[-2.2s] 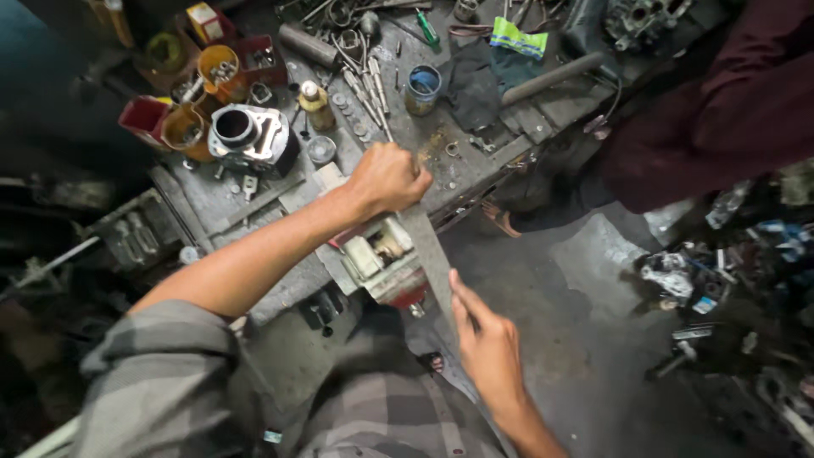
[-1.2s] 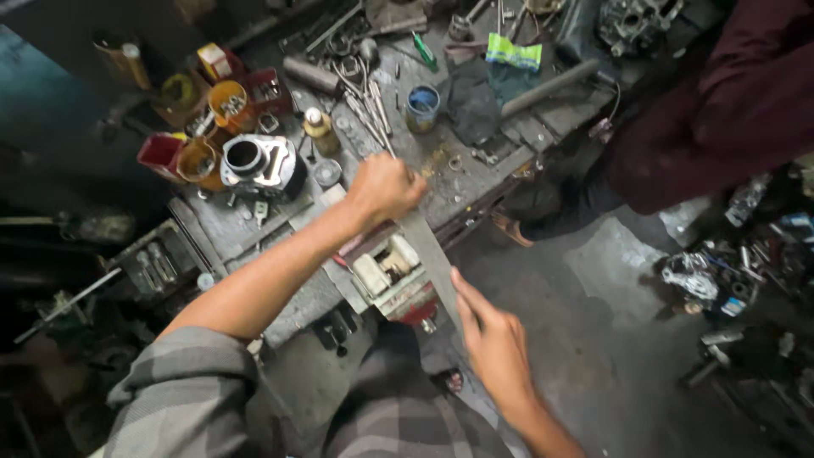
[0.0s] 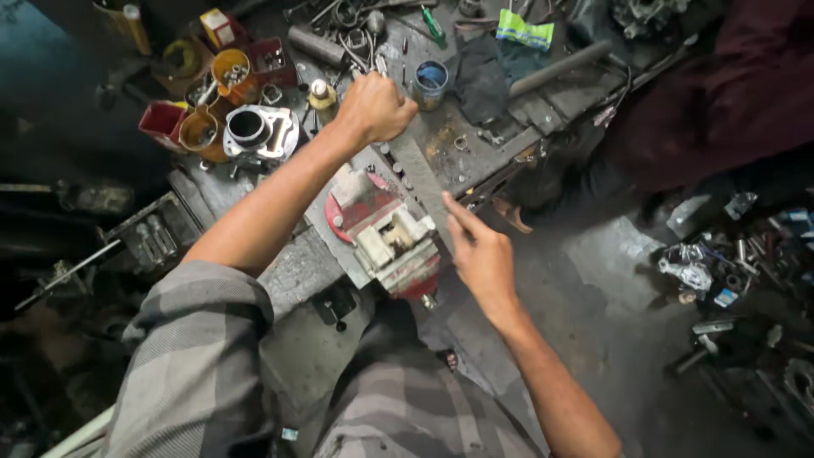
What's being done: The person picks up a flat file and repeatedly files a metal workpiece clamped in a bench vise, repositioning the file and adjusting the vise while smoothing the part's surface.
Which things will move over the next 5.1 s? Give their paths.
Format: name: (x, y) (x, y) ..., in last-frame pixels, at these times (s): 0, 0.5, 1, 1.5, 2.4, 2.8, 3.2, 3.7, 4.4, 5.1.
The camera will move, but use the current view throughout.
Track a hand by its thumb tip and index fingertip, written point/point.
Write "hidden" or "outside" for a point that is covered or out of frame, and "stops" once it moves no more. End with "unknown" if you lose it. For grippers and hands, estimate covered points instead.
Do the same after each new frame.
flat metal file: (430, 193) (432, 198) (437, 195) (436, 198) (433, 187) (426, 192) (431, 219) (431, 204) (447, 236) (433, 215)
left hand: (416, 102)/(393, 109) (423, 109)/(399, 118) (418, 104)/(396, 113) (417, 110)/(393, 117) (415, 111)/(396, 116) (414, 108)/(388, 112) (417, 135)/(397, 145) (415, 115)/(391, 123) (428, 143)/(407, 146) (414, 128)/(392, 136)
right hand: (453, 223)/(451, 199) (455, 231)/(453, 204) (462, 220)/(462, 196) (458, 226)/(456, 201) (459, 224)/(456, 199) (451, 219)/(449, 198) (454, 246)/(451, 221) (454, 232)/(450, 209) (467, 256)/(464, 230) (459, 245)/(456, 222)

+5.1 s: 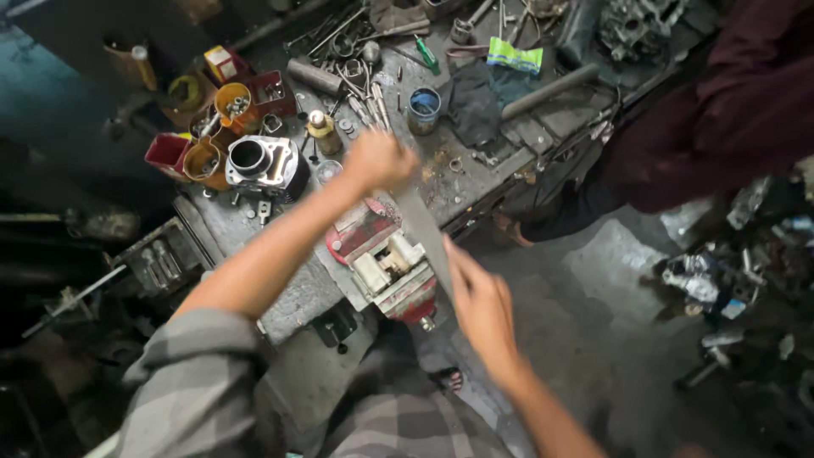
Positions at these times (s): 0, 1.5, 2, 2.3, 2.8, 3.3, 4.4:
flat metal file: (429, 238) (422, 207) (423, 201) (434, 259) (430, 240) (425, 228) (429, 217)
left hand: (409, 153)/(387, 160) (410, 124)/(386, 128) (413, 127)/(388, 132) (420, 175)/(397, 183) (416, 150)/(394, 162) (409, 142)/(385, 151) (413, 134)/(391, 143)
right hand: (454, 269)/(450, 246) (446, 240)/(444, 220) (447, 236)/(445, 216) (455, 295)/(452, 269) (450, 268)/(449, 246) (447, 255)/(443, 234) (451, 250)/(448, 229)

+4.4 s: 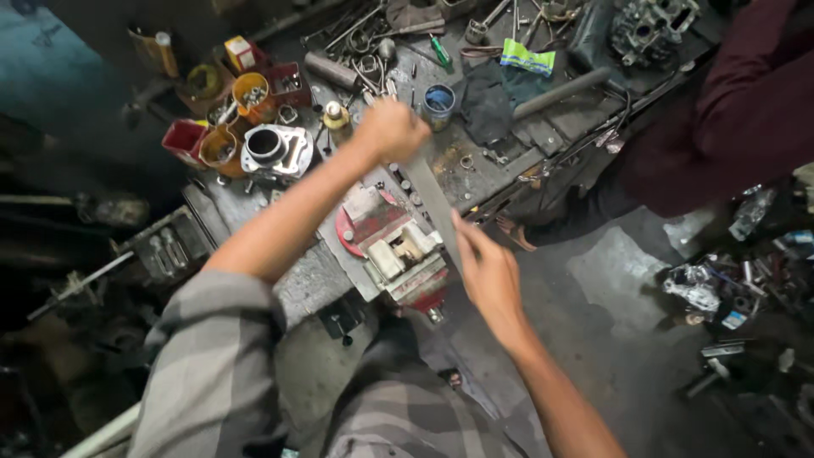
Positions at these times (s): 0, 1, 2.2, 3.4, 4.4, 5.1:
flat metal file: (439, 210) (451, 233) (437, 218) (461, 283) (454, 263) (437, 210)
left hand: (425, 128)/(403, 137) (434, 151)/(410, 155) (426, 143)/(404, 145) (445, 184)/(429, 187) (438, 172)/(420, 181) (426, 123)/(404, 131)
right hand: (461, 241)/(458, 221) (474, 262)/(472, 237) (457, 237)/(455, 219) (479, 300)/(477, 272) (477, 287)/(474, 261) (459, 237)/(457, 215)

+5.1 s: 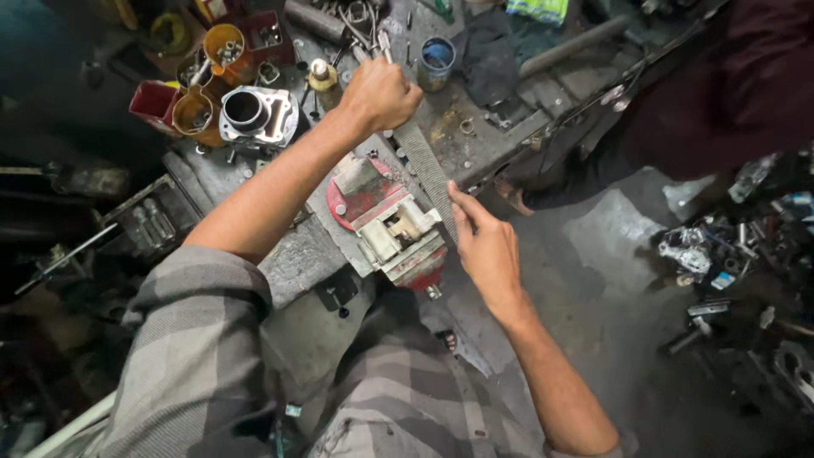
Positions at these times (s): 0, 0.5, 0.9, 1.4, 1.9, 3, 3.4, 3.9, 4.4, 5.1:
flat metal file: (434, 182) (437, 168) (515, 305) (521, 327) (500, 263) (460, 240) (440, 202) (432, 191) (438, 198) (462, 260)
left hand: (421, 83)/(397, 91) (422, 66)/(400, 73) (340, 153)/(325, 130) (374, 301)/(363, 284) (331, 281)/(326, 267) (464, 144)/(435, 151) (435, 115)/(425, 122) (424, 107)/(418, 112) (428, 112)/(425, 111) (452, 165)/(444, 164)
right hand: (457, 213)/(455, 189) (464, 195)/(463, 175) (522, 332)/(523, 319) (519, 351)/(526, 332) (490, 318)/(510, 279) (478, 275)/(479, 249) (458, 235)/(459, 210) (455, 231)/(456, 208) (457, 230)/(457, 206) (474, 280)/(474, 252)

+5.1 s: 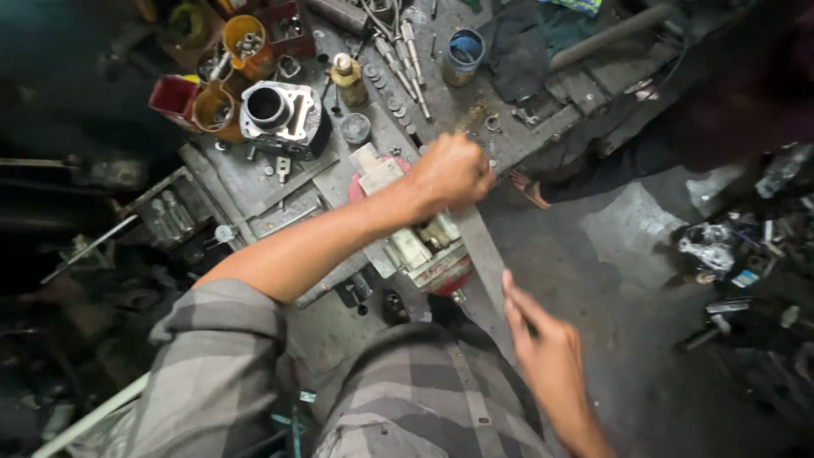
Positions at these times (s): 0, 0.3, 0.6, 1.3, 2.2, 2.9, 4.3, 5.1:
flat metal file: (488, 266) (482, 248) (459, 186) (487, 271) (483, 273) (464, 192) (483, 229) (458, 176)
left hand: (478, 165)/(469, 164) (477, 166)/(475, 160) (458, 99)/(451, 99) (486, 174)/(475, 174) (475, 173)/(467, 174) (459, 109)/(447, 110) (466, 141)/(453, 134) (444, 93)/(433, 88)
right hand: (503, 289)/(503, 260) (500, 283)/(501, 254) (482, 224)/(483, 201) (503, 296)/(503, 265) (500, 298)/(499, 266) (490, 234)/(489, 211) (507, 260)/(504, 237) (485, 217)/(479, 197)

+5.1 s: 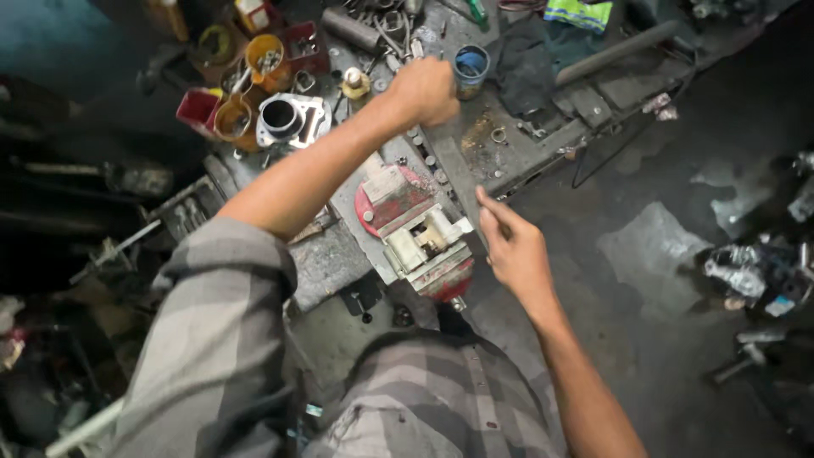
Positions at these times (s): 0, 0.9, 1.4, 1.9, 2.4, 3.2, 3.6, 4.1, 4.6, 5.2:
flat metal file: (462, 184) (468, 191) (471, 209) (486, 237) (485, 257) (475, 203) (465, 196) (466, 205) (473, 238) (481, 236)
left hand: (449, 105)/(440, 101) (458, 120)/(446, 114) (455, 141)/(438, 131) (470, 156)/(456, 149) (481, 167)/(469, 166) (475, 122)/(460, 123) (465, 111)/(449, 114) (474, 126)/(459, 130) (471, 168)/(474, 161) (475, 163)/(471, 160)
right hand: (486, 223)/(481, 204) (492, 229)/(489, 211) (500, 237)/(493, 216) (511, 269)/(508, 243) (505, 286)/(505, 256) (499, 235)/(500, 209) (488, 233)/(488, 206) (491, 249)/(491, 222) (493, 278)/(494, 248) (499, 268)/(495, 239)

